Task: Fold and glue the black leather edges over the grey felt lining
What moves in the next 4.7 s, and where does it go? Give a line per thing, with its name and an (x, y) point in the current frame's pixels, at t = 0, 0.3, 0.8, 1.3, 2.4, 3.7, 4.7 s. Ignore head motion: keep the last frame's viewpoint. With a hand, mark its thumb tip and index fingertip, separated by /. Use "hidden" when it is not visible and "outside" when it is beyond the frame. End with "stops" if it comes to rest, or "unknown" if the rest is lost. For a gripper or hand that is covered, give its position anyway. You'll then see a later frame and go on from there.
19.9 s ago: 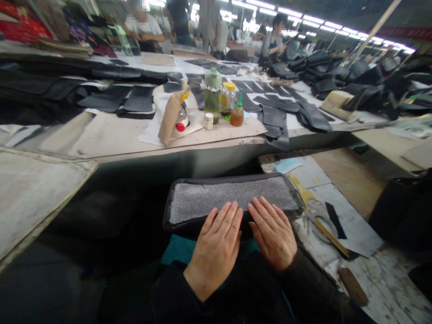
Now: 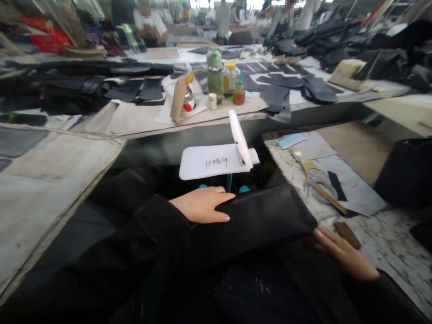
black leather bag with grey felt base: (253, 225) (261, 225) (290, 189) (285, 206) (287, 198) (282, 223) (282, 223)
left hand: (229, 220)/(236, 199) (262, 206)/(258, 202) (283, 177)/(279, 173) (281, 178)/(275, 180) (280, 165)/(281, 166) (277, 198)/(276, 191) (272, 235)/(271, 214)
right hand: (313, 231)/(302, 229) (284, 252)/(275, 266) (306, 194)/(295, 200) (306, 190)/(308, 203) (309, 171)/(308, 181) (294, 204)/(288, 204) (292, 242)/(286, 225)

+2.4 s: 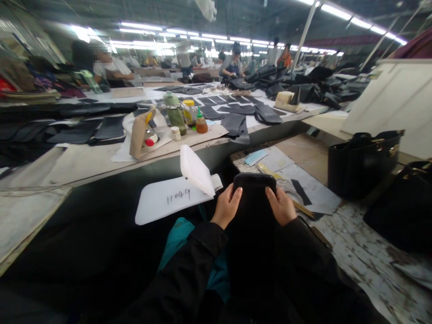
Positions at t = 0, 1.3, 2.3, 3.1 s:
black leather bag with grey felt base: (254, 221) (255, 250) stops
left hand: (240, 189)/(243, 189) (244, 223)/(246, 214) (243, 269)/(243, 241) (247, 281)/(247, 253)
right hand: (267, 189)/(270, 198) (263, 225)/(259, 224) (266, 271)/(261, 249) (257, 210)/(266, 196)

